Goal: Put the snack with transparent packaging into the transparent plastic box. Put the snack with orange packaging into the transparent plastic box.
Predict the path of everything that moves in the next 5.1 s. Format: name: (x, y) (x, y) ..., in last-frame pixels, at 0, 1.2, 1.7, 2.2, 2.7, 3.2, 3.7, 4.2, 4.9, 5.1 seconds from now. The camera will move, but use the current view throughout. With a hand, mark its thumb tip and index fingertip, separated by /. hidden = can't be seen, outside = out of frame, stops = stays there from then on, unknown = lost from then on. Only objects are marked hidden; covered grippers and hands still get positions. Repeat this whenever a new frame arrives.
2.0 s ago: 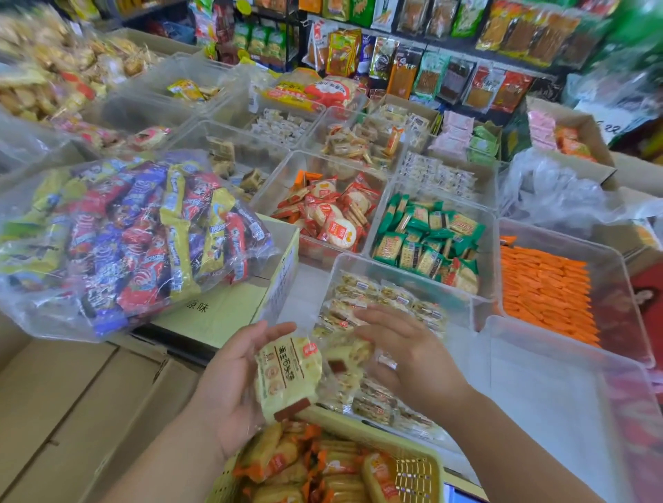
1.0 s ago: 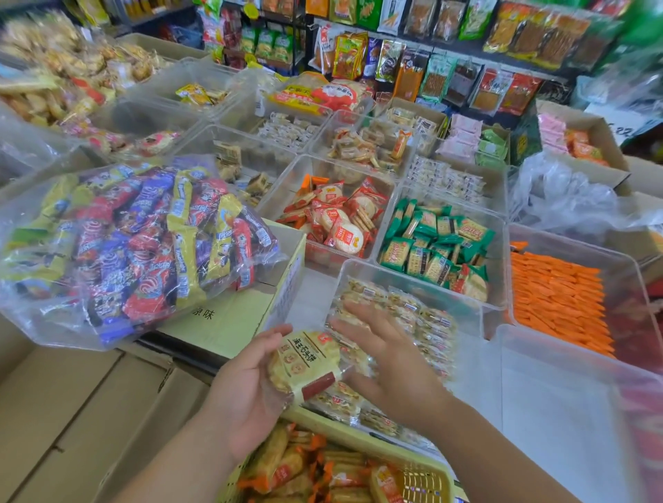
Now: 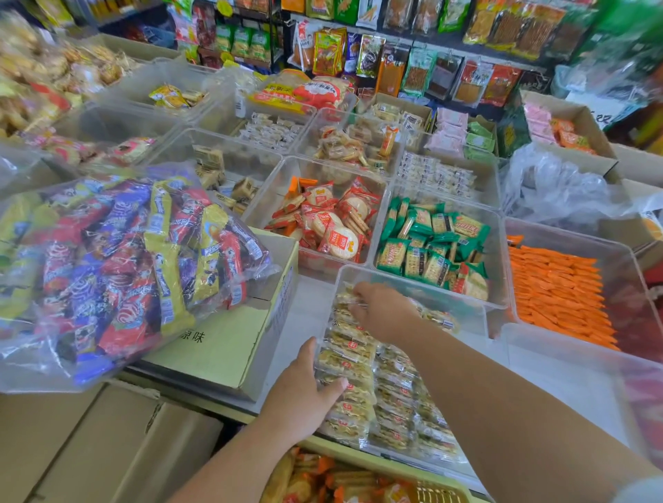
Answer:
round flatbread snack in clear wrapper: (350, 299) (371, 306) (371, 297) (360, 303) stops
left hand: (345, 374)/(313, 330) (369, 306)/(371, 295) (374, 302)/(370, 271) (327, 363)/(311, 334) outside/(324, 463) outside/(311, 471) outside/(302, 486) outside outside outside
right hand: (351, 301)/(353, 291) (373, 317)/(384, 301) (408, 344)/(400, 326) (372, 342)/(372, 345) outside outside outside/(364, 496) outside outside outside

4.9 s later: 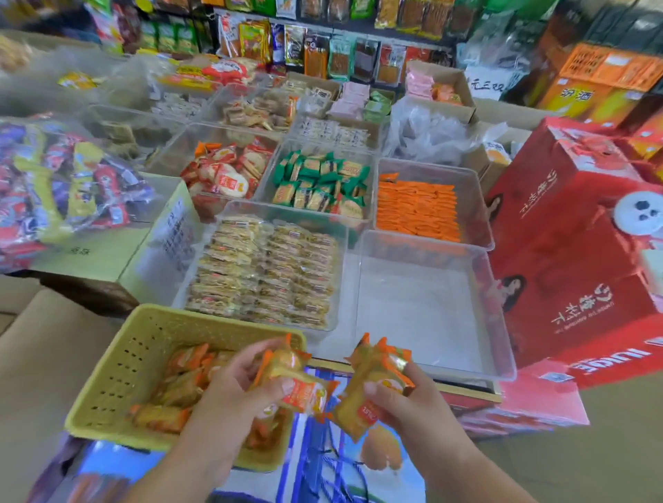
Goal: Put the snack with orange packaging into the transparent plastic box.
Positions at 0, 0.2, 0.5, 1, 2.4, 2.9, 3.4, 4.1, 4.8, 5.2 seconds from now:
bunch of orange-edged biscuit packs: (370, 386) (448, 398) (469, 396) (431, 354) (380, 329) (379, 343) (376, 347) (376, 346) (383, 346) (383, 346)
bunch of orange-edged biscuit packs: (290, 381) (387, 408) (442, 425) (434, 399) (370, 358) (363, 362) (369, 360) (374, 350) (397, 304) (401, 284)
left hand: (292, 385)/(286, 339) (396, 423)/(376, 383) (429, 397)/(408, 368) (434, 375)/(404, 341) (350, 365)/(343, 340) (348, 369)/(338, 343) (352, 364)/(342, 341) (355, 355)/(347, 334) (380, 299)/(361, 288) (387, 305)/(362, 294)
right hand: (357, 389)/(361, 364) (425, 385)/(408, 385) (438, 377)/(414, 360) (418, 364)/(404, 328) (375, 354)/(370, 311) (378, 359)/(373, 328) (381, 347)/(367, 325) (381, 350)/(369, 326) (388, 301)/(370, 310) (392, 286)/(389, 292)

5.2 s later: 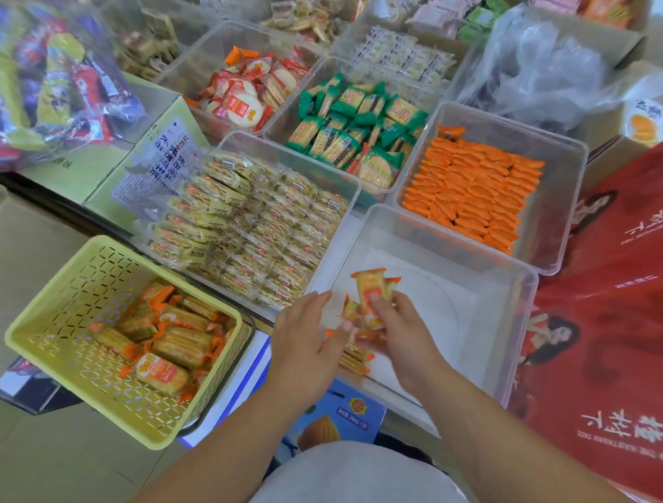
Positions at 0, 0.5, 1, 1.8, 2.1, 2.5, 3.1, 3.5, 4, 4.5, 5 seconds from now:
bunch of orange-edged biscuit packs: (352, 356) (352, 356) (352, 356) (345, 350) (341, 349) (342, 348) (345, 344) stops
bunch of orange-edged biscuit packs: (373, 298) (373, 299) (356, 313) (355, 319) (352, 318) (350, 317) (360, 316) stops
bunch of orange-edged biscuit packs: hidden hidden hidden hidden hidden hidden hidden (180, 354) (192, 350) (191, 345) (114, 328)
left hand: (346, 317)/(331, 290) (331, 356)/(323, 320) (332, 358)/(319, 317) (331, 367)/(303, 315) (330, 367)/(304, 316) (330, 366)/(301, 315) (199, 361)/(189, 329) (166, 392)/(203, 331) (173, 382)/(203, 326) (166, 380)/(204, 318) (125, 363)/(128, 312)
right hand: (370, 292)/(369, 295) (367, 310)/(378, 289) (352, 317)/(362, 308) (352, 334)/(366, 302) (352, 354)/(366, 304) (350, 351)/(363, 297) (333, 344)/(361, 302) (188, 398)/(201, 354) (186, 401)/(188, 381) (186, 396)/(185, 380) (177, 396)/(187, 362)

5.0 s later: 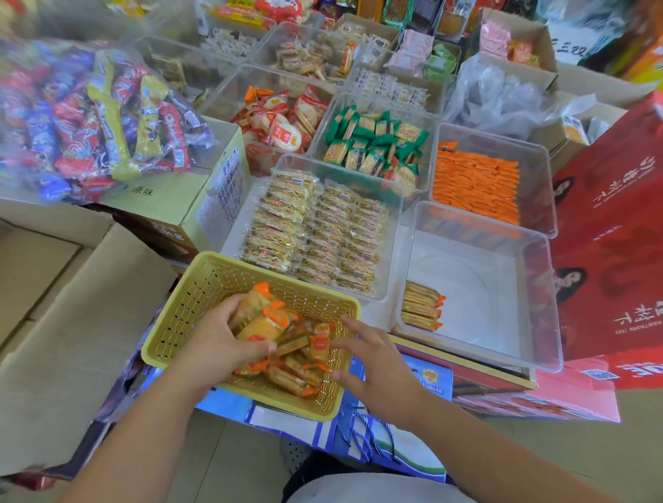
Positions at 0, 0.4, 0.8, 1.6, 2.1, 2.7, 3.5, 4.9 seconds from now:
bunch of orange-edged biscuit packs: (260, 322) (371, 344) (456, 327) (462, 279) (422, 261) (412, 276) (411, 274) (428, 272)
left hand: (278, 350)/(267, 307) (403, 346)/(382, 321) (468, 308)/(462, 312) (438, 317)/(395, 289) (439, 333)/(389, 288) unknown
right hand: (331, 369)/(325, 342) (379, 327)/(370, 330) (462, 304)/(451, 317) (455, 288)/(466, 272) (420, 279)/(429, 252) (418, 275)/(415, 254) (412, 286)/(416, 252) (318, 365)/(323, 324)

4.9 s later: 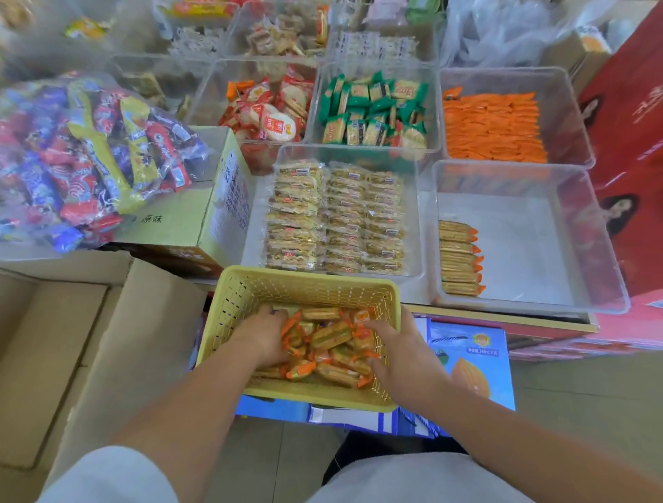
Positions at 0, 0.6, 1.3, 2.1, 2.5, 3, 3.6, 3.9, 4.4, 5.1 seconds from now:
bunch of orange-edged biscuit packs: (289, 332) (291, 335) (386, 316) (526, 316) (499, 284) (495, 247) (485, 209) (462, 218) (455, 218) (456, 217)
left hand: (293, 361)/(286, 315) (294, 360)/(292, 330) (420, 316)/(395, 295) (563, 293)/(524, 287) (506, 248)/(471, 239) (510, 217)/(492, 204) (471, 219)/(455, 208) (472, 243)/(452, 229) (474, 244)/(453, 219) (465, 229)/(454, 194)
right hand: (368, 356)/(364, 314) (366, 360)/(364, 316) (409, 344)/(391, 284) (553, 292)/(501, 282) (527, 259)/(517, 261) (522, 253)/(495, 237) (492, 221)/(493, 194) (477, 228)/(470, 195) (476, 234)/(472, 203) (476, 206)/(486, 207)

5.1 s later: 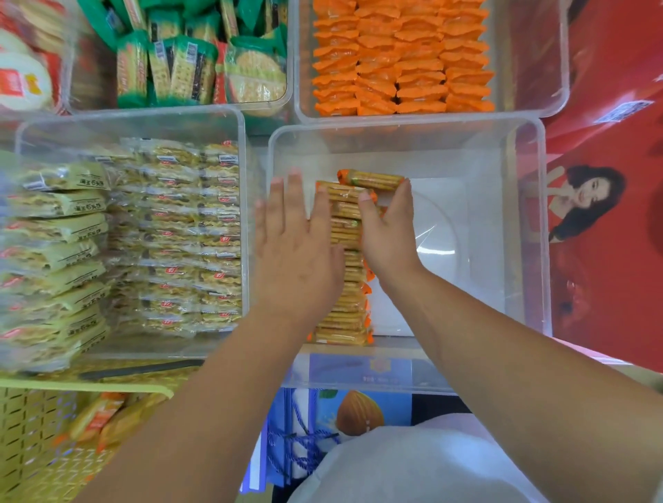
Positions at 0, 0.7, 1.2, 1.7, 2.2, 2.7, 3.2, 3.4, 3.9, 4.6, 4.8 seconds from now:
bunch of orange-edged biscuit packs: (354, 197) (332, 196) stops
left hand: (336, 244)/(316, 186) (303, 248)/(288, 195) (306, 249)/(295, 198) (307, 251)/(295, 199) (303, 355)/(267, 297) (327, 366)/(287, 317) (331, 377)/(287, 319) (340, 399)/(317, 350) (138, 456)/(111, 398) (135, 478)/(145, 401) (140, 476)/(146, 396)
right hand: (365, 192)/(395, 180) (351, 187)/(372, 167) (334, 195)/(346, 174) (347, 185)/(352, 173) (361, 247)/(364, 249) (330, 317)/(335, 243) (317, 328)/(310, 262) (313, 326)/(307, 262) outside/(158, 438) (166, 491)/(156, 428) (171, 485)/(155, 428)

